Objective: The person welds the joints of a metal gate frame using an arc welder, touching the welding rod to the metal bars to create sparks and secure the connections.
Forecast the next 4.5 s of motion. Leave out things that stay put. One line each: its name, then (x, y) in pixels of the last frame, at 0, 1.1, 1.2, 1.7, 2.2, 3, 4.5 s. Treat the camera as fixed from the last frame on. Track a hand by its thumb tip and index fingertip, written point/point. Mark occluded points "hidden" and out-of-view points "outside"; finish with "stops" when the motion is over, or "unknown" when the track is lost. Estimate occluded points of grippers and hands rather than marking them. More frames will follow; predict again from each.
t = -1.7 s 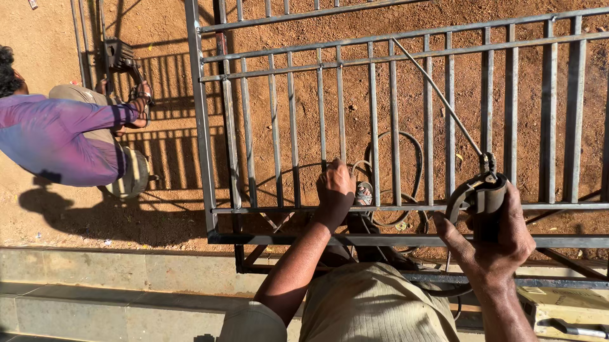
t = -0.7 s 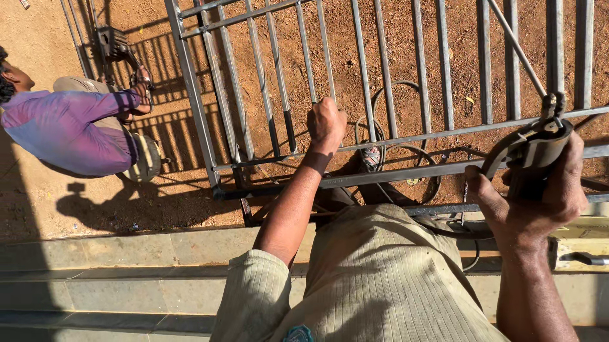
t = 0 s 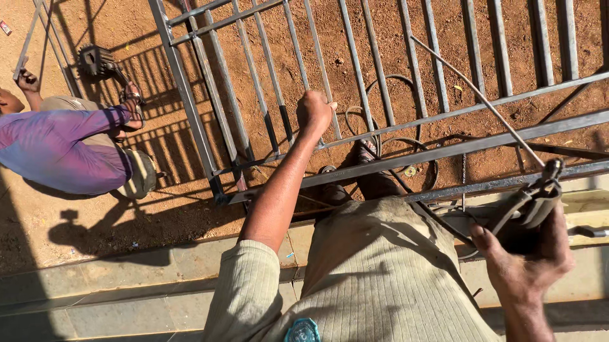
welding electrode holder with rod: (531, 211) (423, 259) (422, 262) (425, 263) (424, 260) stops
left hand: (329, 100)/(325, 110) (339, 92)/(331, 90) (339, 91)/(329, 90) (338, 92)/(331, 93) (334, 89)/(331, 94) (339, 92)/(331, 97) (338, 94)/(331, 100)
right hand: (480, 226)/(524, 207) (390, 275)/(431, 238) (389, 275)/(433, 240) (392, 278)/(436, 242) (392, 277)/(435, 241) (389, 277)/(433, 239) (387, 277)/(429, 239)

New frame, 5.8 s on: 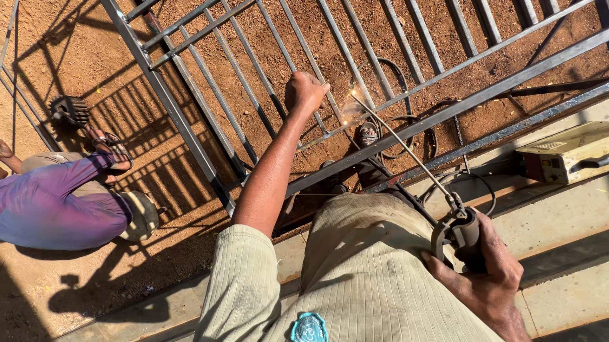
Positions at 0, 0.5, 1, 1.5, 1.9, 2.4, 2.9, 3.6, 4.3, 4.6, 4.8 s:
welding electrode holder with rod: (462, 234) (478, 211) (493, 175) (516, 139) (516, 123) (533, 102) (530, 116) hidden hidden hidden hidden
left hand: (327, 85)/(319, 92) (325, 94)/(324, 102) (318, 91)/(319, 99) (302, 62)/(300, 69) (292, 53)/(290, 52) (310, 92)/(306, 99) (310, 105)/(315, 115) (287, 157)/(289, 152) (296, 157)/(298, 151) (303, 152)/(300, 145) (334, 134)/(327, 126)
right hand: (427, 253)/(465, 210) (441, 235)/(482, 185) (460, 205)/(497, 150) (487, 171)/(519, 119) (489, 150)/(514, 103) (492, 132)/(521, 96) (489, 144)/(516, 111) (571, 250)/(597, 246) (515, 258)/(526, 258) (558, 236)/(565, 238) outside

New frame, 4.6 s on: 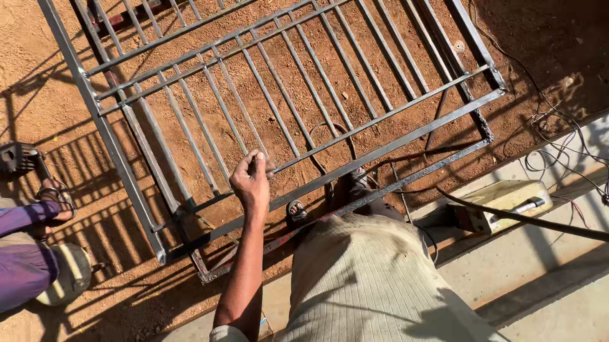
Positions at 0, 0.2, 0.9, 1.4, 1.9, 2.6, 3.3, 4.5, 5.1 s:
welding electrode holder with rod: hidden hidden outside (584, 13) (520, 20) (483, 41) (463, 44) (456, 48) (460, 52)
left hand: (260, 156)/(258, 151) (288, 140)/(283, 134) (334, 84)/(327, 90) (337, 57)/(333, 62) (338, 56)/(337, 60) (338, 55)/(338, 60) stops
right hand: (480, 233)/(486, 236) (515, 199)/(517, 201) outside (531, 60)/outside (482, 72)/outside (462, 86)/(486, 17) (445, 85)/(464, 15) (440, 86)/(455, 22) (442, 89)/(460, 26)

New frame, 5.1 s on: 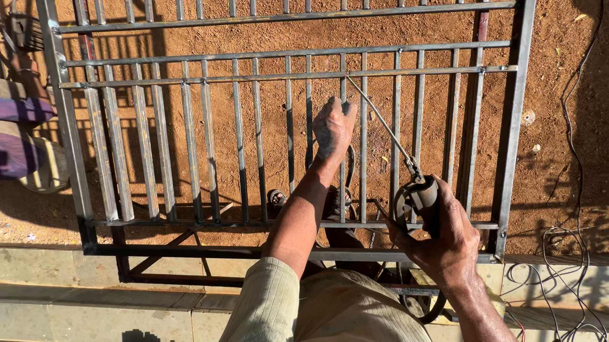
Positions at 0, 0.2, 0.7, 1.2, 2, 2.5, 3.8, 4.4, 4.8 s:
welding electrode holder with rod: (422, 199) (419, 201) (417, 201) (435, 204) (524, 249) (560, 276) outside outside outside
left hand: (345, 105)/(344, 113) (342, 104)/(344, 114) (342, 104)/(342, 114) (346, 107)/(342, 111) (347, 178)/(344, 174) (344, 173)/(346, 181) (331, 153)/(346, 145) (340, 146)/(329, 153) (338, 148)/(334, 153)
right hand: (390, 220)/(435, 177) (388, 221)/(432, 178) (387, 220)/(429, 176) (398, 222)/(446, 179) (461, 254)/(531, 237) (490, 276)/(566, 263) outside outside outside

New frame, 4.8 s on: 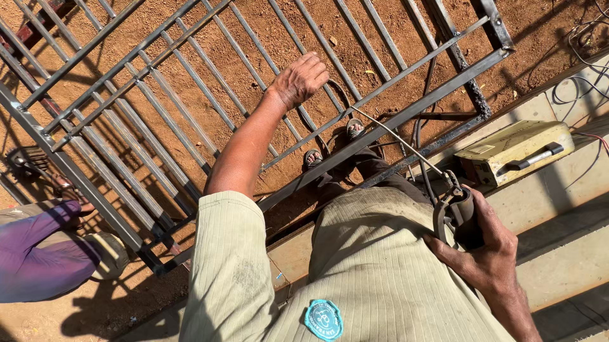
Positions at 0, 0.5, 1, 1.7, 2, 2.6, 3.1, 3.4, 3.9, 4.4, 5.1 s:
welding electrode holder with rod: (461, 213) (454, 210) (450, 211) (444, 213) (442, 214) (440, 215) (463, 216) (449, 214) (444, 213) (443, 212) (471, 206)
right hand: (428, 236)/(464, 187) (424, 235)/(457, 184) (423, 236)/(456, 185) (419, 240)/(450, 188) (417, 240)/(447, 189) (417, 241)/(447, 191) (428, 239)/(465, 189) (418, 238)/(450, 191) (417, 237)/(447, 191) (416, 238)/(446, 187) (432, 228)/(477, 185)

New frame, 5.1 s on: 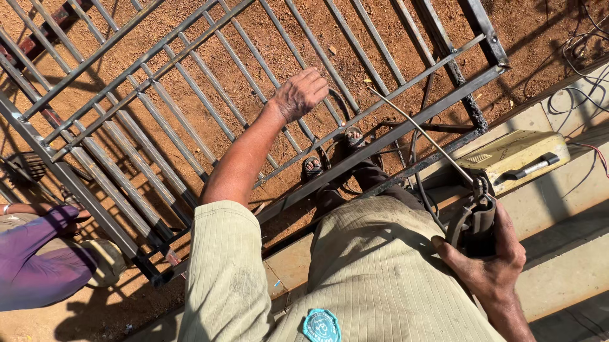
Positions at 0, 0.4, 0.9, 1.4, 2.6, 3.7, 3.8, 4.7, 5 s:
welding electrode holder with rod: (478, 219) (507, 189) (531, 156) (537, 115) (551, 82) (446, 16) (444, 20) (436, 32) (435, 33)
left hand: (321, 83)/(321, 90) (326, 98)/(321, 108) (300, 54)/(299, 66) (340, 63)/(333, 69) (341, 60)/(336, 63) (328, 24)/(328, 29) stops
right hand: (438, 240)/(483, 197) (463, 208)/(505, 172) (489, 179)/(533, 137) (491, 146)/(533, 105) (508, 115)/(538, 70) (424, 61)/outside (423, 66)/outside (415, 72)/outside (414, 73)/outside

